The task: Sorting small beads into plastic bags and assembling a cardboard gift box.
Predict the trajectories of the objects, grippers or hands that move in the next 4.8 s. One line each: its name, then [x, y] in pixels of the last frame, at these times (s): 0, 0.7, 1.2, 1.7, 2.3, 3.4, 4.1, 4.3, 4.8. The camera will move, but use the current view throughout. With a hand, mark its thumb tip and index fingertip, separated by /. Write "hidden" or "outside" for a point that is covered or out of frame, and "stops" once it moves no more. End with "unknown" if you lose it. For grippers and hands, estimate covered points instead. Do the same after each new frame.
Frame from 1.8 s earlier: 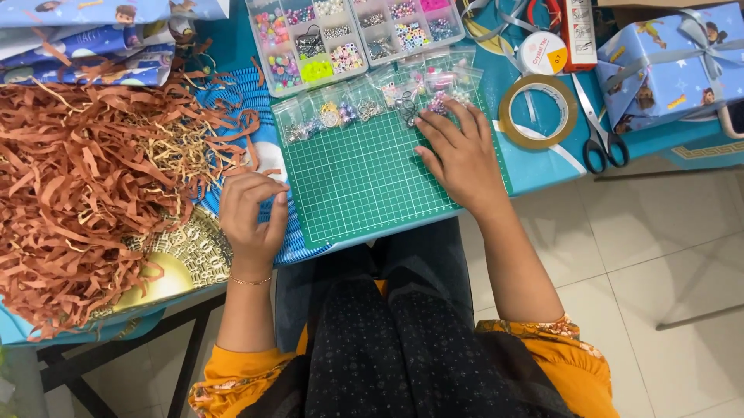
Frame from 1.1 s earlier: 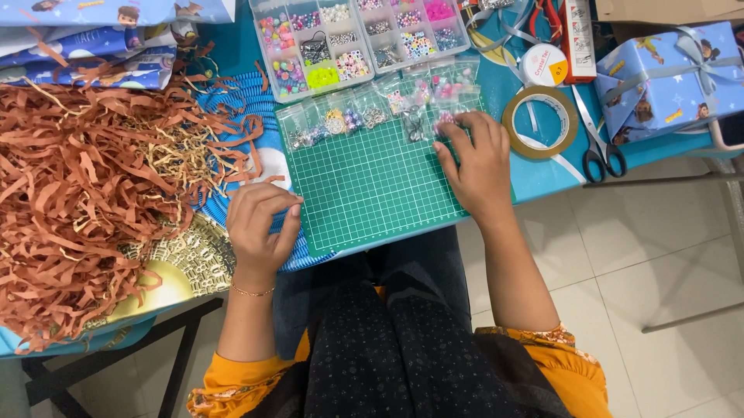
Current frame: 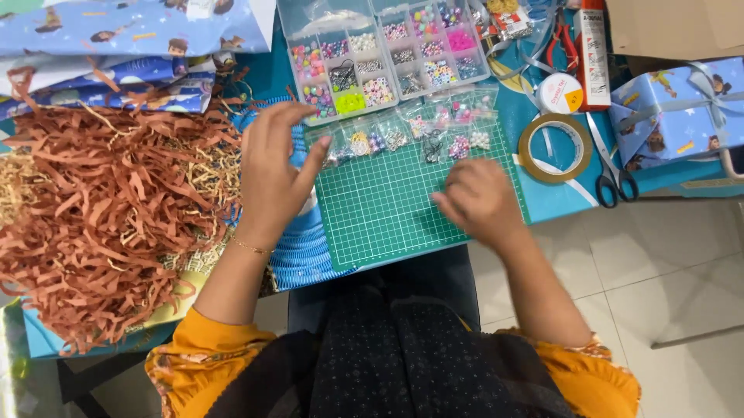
brown cardboard gift box: [678, 28] [678, 28] outside [385, 166] [330, 212] [327, 198] stops
left hand: [330, 142]/[318, 119] [383, 200]/[378, 182] [352, 218]/[349, 205] [299, 199]/[299, 186] [180, 263]/[196, 234] [406, 259]/[403, 255] [408, 243]/[414, 251] stops
right hand: [432, 195]/[448, 201] [593, 110]/[606, 97] outside [716, 299]/[664, 257] [440, 300]/[438, 298] [425, 267]/[420, 272] [422, 255]/[413, 252] [420, 255]/[419, 248] [421, 255]/[423, 252]

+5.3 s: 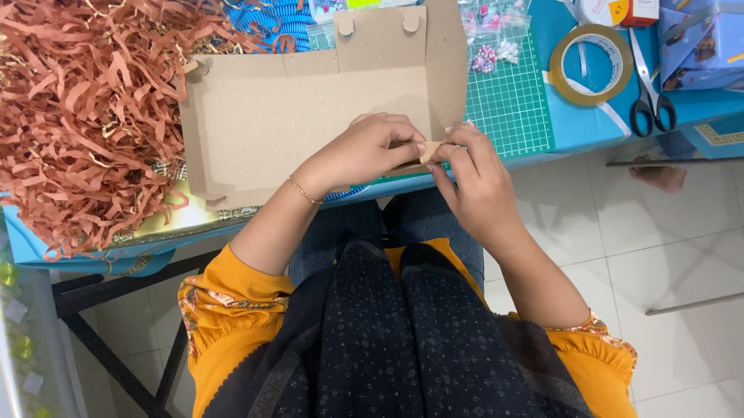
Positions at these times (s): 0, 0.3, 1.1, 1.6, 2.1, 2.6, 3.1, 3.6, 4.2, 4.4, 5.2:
brown cardboard gift box: [328, 109] [324, 108] [325, 103] [312, 109] [309, 110] [306, 109] [312, 111] [308, 108] [312, 114] [313, 113] [305, 109]
left hand: [421, 147]/[424, 159] [420, 148]/[424, 159] [416, 148]/[421, 150] [411, 162]/[413, 158] [409, 173]/[399, 187] [410, 154]/[400, 171] [406, 166]/[402, 185] [408, 167]/[404, 169] [417, 175]/[411, 158] [413, 169]/[408, 165] [316, 151]/[310, 119]
right hand: [430, 160]/[438, 155] [430, 157]/[435, 154] [437, 159]/[441, 156] [447, 146]/[446, 143] [422, 154]/[423, 160] [422, 154]/[424, 164] [420, 161]/[422, 166] [421, 164]/[426, 168] [422, 162]/[426, 167] [421, 165]/[426, 167] [416, 174]/[419, 173]

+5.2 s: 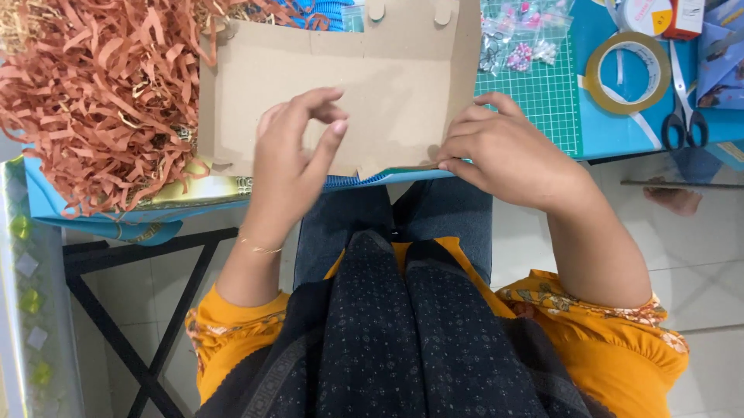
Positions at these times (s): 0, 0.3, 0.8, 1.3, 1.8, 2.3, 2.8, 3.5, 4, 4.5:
brown cardboard gift box: [339, 93] [337, 94] [339, 95] [346, 90] [366, 88] [369, 85] [369, 87] [373, 87] stops
left hand: [350, 134]/[348, 102] [361, 174]/[363, 162] [307, 189]/[300, 165] [322, 144]/[319, 146] [376, 149]/[376, 151] [383, 145]/[381, 146] [384, 143]/[383, 144] [389, 188]/[386, 157] [375, 172]/[380, 159] [366, 163]/[369, 176]
right hand: [443, 169]/[445, 168] [388, 179]/[385, 160] [380, 166]/[375, 166] [378, 173]/[382, 179] [380, 169]/[384, 173] [392, 169]/[391, 173] [387, 164]/[395, 176] [398, 162]/[400, 143] [397, 164]/[405, 162] [447, 17]/[443, 5]

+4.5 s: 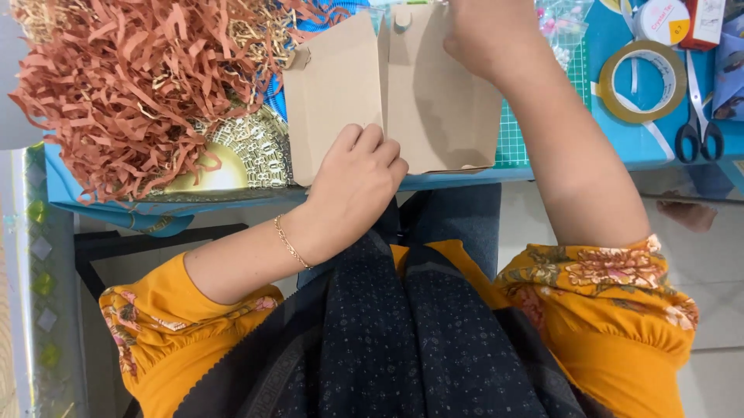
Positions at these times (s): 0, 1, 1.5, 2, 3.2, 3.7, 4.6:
brown cardboard gift box: [393, 93] [499, 81] [484, 76] [485, 72] [487, 72] stops
right hand: [466, 24]/[463, 12] [437, 178]/[434, 156] [432, 167]/[436, 169] [422, 150]/[424, 160] [434, 141]/[443, 144] [531, 129]/[522, 119] [506, 111]/[514, 113]

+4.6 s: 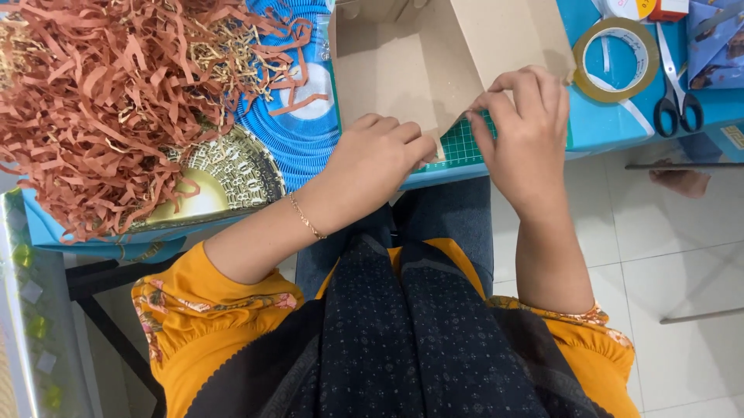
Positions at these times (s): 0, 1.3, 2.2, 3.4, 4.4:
brown cardboard gift box: [451, 67] [398, 80] [366, 105] [370, 112] [423, 89]
left hand: [424, 154]/[421, 155] [412, 133]/[409, 135] [398, 142]/[397, 149] [377, 152]/[392, 119] [350, 233]/[348, 222]
right hand: [471, 106]/[479, 108] [415, 161]/[416, 163] [408, 152]/[413, 166] [480, 110]/[470, 101] [445, 88]/[445, 54]

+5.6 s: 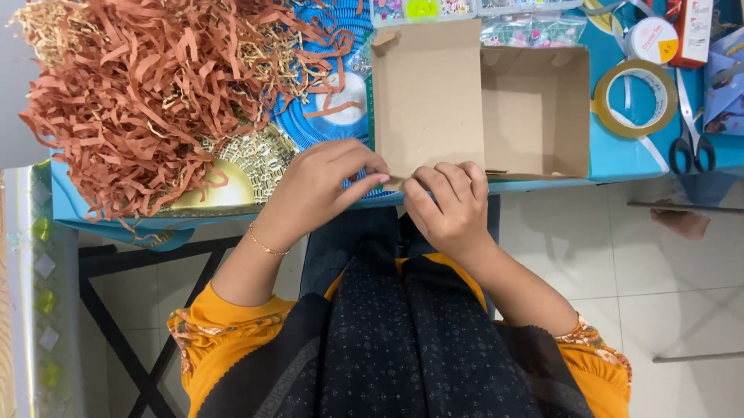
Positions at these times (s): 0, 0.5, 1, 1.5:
left hand: [385, 178]/[387, 173] [387, 175]/[391, 174] [394, 170]/[395, 174] [410, 192]/[409, 170]
right hand: [408, 180]/[405, 184] [405, 177]/[400, 188] [410, 176]/[406, 190] [417, 179]/[420, 165]

